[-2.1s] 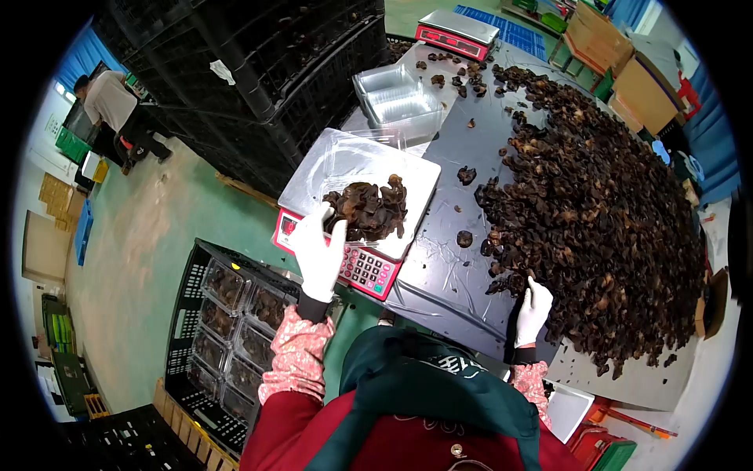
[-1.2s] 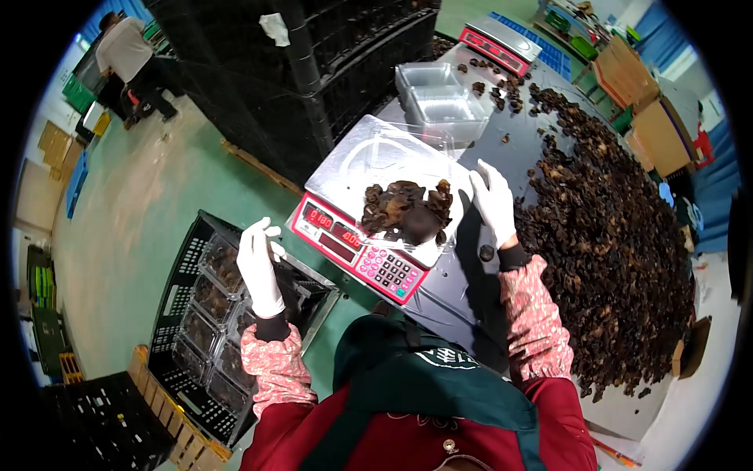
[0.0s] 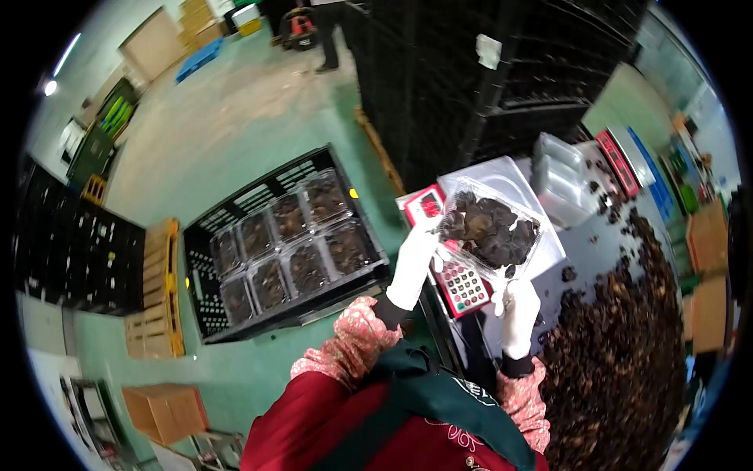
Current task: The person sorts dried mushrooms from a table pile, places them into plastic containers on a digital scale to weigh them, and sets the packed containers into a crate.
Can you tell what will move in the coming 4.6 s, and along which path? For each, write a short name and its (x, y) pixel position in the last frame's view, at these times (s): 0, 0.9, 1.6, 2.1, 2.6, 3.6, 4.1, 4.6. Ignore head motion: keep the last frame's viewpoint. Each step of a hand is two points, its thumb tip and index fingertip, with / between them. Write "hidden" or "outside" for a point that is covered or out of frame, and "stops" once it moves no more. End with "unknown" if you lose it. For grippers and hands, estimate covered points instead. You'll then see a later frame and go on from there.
clear plastic clamshell container: hidden hidden (554, 187) (577, 170) (492, 223) stops
handful of dark dried mushrooms: hidden hidden hidden hidden hidden hidden (579, 354) (574, 321)
left hand: (430, 234)/(439, 221) (340, 147)/(339, 137) (560, 191)/(558, 188) (577, 164)/(582, 153) (475, 255)/(481, 253) (594, 361)/(612, 352) (570, 329)/(579, 325) (502, 232)/(513, 218)
right hand: (507, 284)/(498, 288) (465, 312)/(463, 307) (487, 406)/(488, 403) (549, 329)/(551, 323) (555, 383)/(561, 380) (614, 371)/(645, 366) (587, 357)/(591, 351) (593, 315)/(591, 307)

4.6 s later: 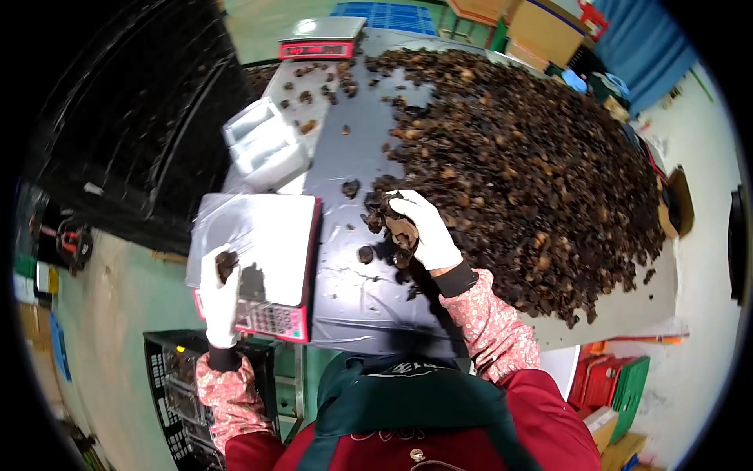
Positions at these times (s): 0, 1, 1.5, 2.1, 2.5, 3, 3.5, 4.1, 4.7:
handful of dark dried mushrooms: (394, 224) (234, 270) (237, 274) (246, 268) stops
large light brown mushroom piece: hidden hidden (221, 285) (258, 290) (347, 294) (342, 300) (489, 307) hidden hidden
left hand: (238, 267)/(230, 247) (234, 288)/(225, 278) (210, 294)/(209, 291) (241, 288)/(246, 291) (325, 283)/(334, 292) (324, 291)/(331, 299) (484, 323)/(483, 316) (413, 151)/(406, 147) (491, 252)/(494, 239)
right hand: (396, 203)/(387, 198) (216, 257)/(223, 260) (240, 267)/(226, 254) (457, 159)/(453, 161) (431, 169)/(442, 162) (448, 169)/(456, 166) (490, 304)/(481, 297) (561, 314)/(561, 308) (533, 336)/(532, 327)

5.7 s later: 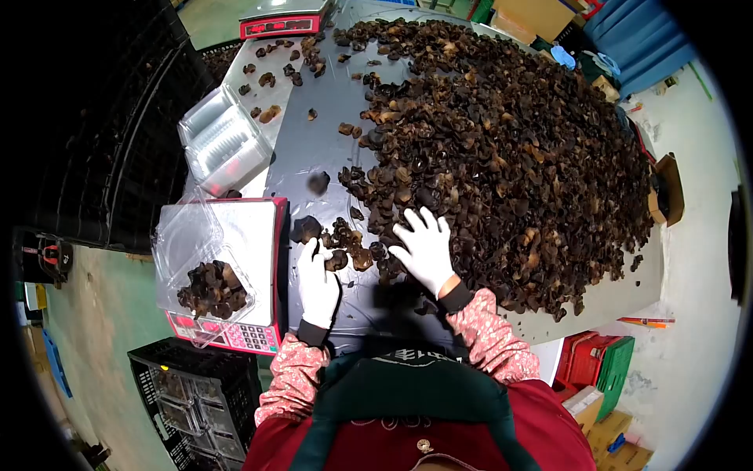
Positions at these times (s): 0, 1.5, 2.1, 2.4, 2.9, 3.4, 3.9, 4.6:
handful of dark dried mushrooms: hidden hidden (371, 251) (393, 241) (339, 252) (182, 323) (189, 314) (195, 301)
left hand: (325, 270)/(329, 256) (327, 270)/(327, 263) (327, 268)/(323, 258) (330, 265)/(331, 259) (192, 322)/(187, 315) (216, 334)/(162, 310) (211, 326)/(164, 304) (206, 315)/(174, 292)
right hand: (397, 245)/(401, 228) (446, 296)/(452, 277) (376, 264)/(370, 243) (410, 232)/(410, 216) (331, 247)/(334, 229) (183, 329)/(168, 306) (183, 304)/(172, 285) (197, 280)/(191, 266)

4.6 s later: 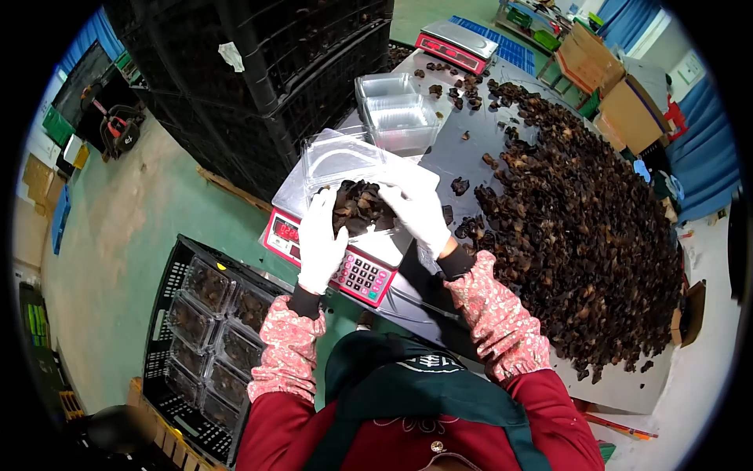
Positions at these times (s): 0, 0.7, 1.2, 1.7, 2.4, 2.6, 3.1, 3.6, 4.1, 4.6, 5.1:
large dark mushroom piece: (446, 214) (446, 214) (446, 214) (446, 214) (441, 214) (435, 215) (403, 176) (372, 194) hidden hidden hidden
small brown mushroom piece: hidden hidden (442, 280) (424, 284) (394, 292) (334, 237) hidden hidden hidden hidden hidden
left hand: (342, 229)/(329, 191) (351, 228)/(334, 188) (444, 287)/(447, 272) (447, 288)/(442, 281) (398, 295)/(400, 280) (342, 241)/(336, 224) (340, 194)/(340, 182) (344, 221)/(327, 188) (419, 306)/(422, 298) (386, 297)/(392, 286) (349, 240)/(335, 215)
right hand: (383, 188)/(379, 176) (385, 172)/(382, 175) (537, 386)/(539, 390) (522, 321)/(521, 315) (446, 230)/(445, 222) (441, 220)/(439, 201) (408, 185)/(403, 161) (383, 186)/(366, 179) (444, 277)/(437, 275) (465, 258)/(453, 248) (370, 234)/(371, 216)

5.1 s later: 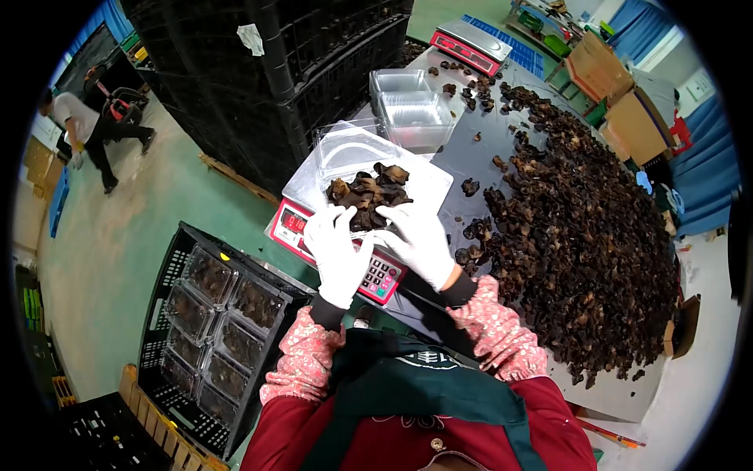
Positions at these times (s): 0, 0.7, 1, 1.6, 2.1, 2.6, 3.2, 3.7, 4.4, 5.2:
clear plastic clamshell container: (362, 183) (365, 180) (365, 180) (365, 180) (369, 181) (373, 203) (182, 361) hidden hidden hidden
clear plastic clamshell container: hidden hidden hidden hidden hidden hidden hidden hidden (400, 109) (389, 91)
left hand: (364, 237)/(351, 210) (417, 272)/(413, 255) (457, 294)/(450, 290) (322, 242)/(317, 227) (324, 219)/(336, 213) (331, 229)/(334, 214) (177, 382)/(177, 369) (149, 320)/(136, 324) (428, 129)/(424, 121) (403, 138)/(408, 132)
right hand: (386, 232)/(388, 213) (429, 272)/(426, 266) (470, 296)/(466, 294) (466, 201)/(464, 195) (432, 133)/(416, 136) (422, 220)/(419, 237) (278, 388)/(259, 371) (367, 321)/(363, 318) (477, 354)/(475, 349) (447, 260)/(444, 257)

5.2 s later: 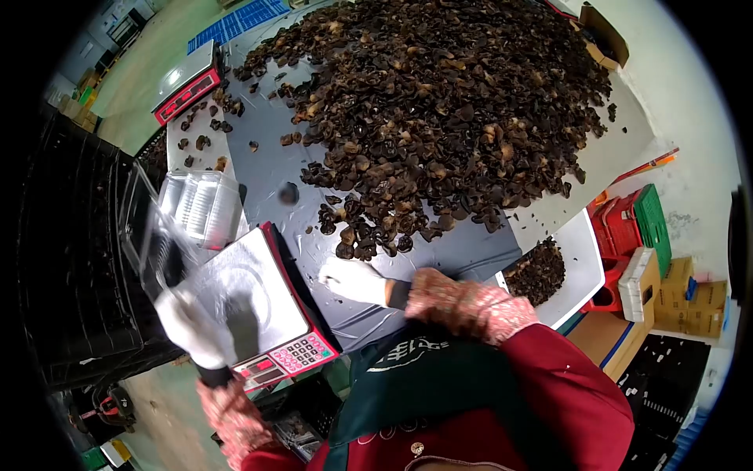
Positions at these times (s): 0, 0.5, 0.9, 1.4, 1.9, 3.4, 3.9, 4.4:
clear plastic clamshell container: (159, 241) (246, 312) (240, 320) stops
small bunch of dried mushrooms: hidden hidden hidden hidden hidden (318, 286) (224, 372) (237, 367)
small bunch of dried mushrooms: hidden hidden hidden hidden hidden (366, 244) (300, 253) (241, 355)
left hand: (183, 294)/(177, 291) (303, 336)/(294, 325) (368, 249)/(350, 222) (345, 260)/(337, 257) (237, 359)/(229, 356) (325, 283)/(312, 277) (233, 367)/(210, 363) (260, 368)/(213, 365)
right hand: (331, 281)/(328, 279) (424, 240)/(425, 218) (377, 250)/(356, 214) (386, 216)/(383, 211) (229, 344)/(231, 339) (380, 255)/(363, 245) (309, 258)/(300, 249) (260, 367)/(229, 358)

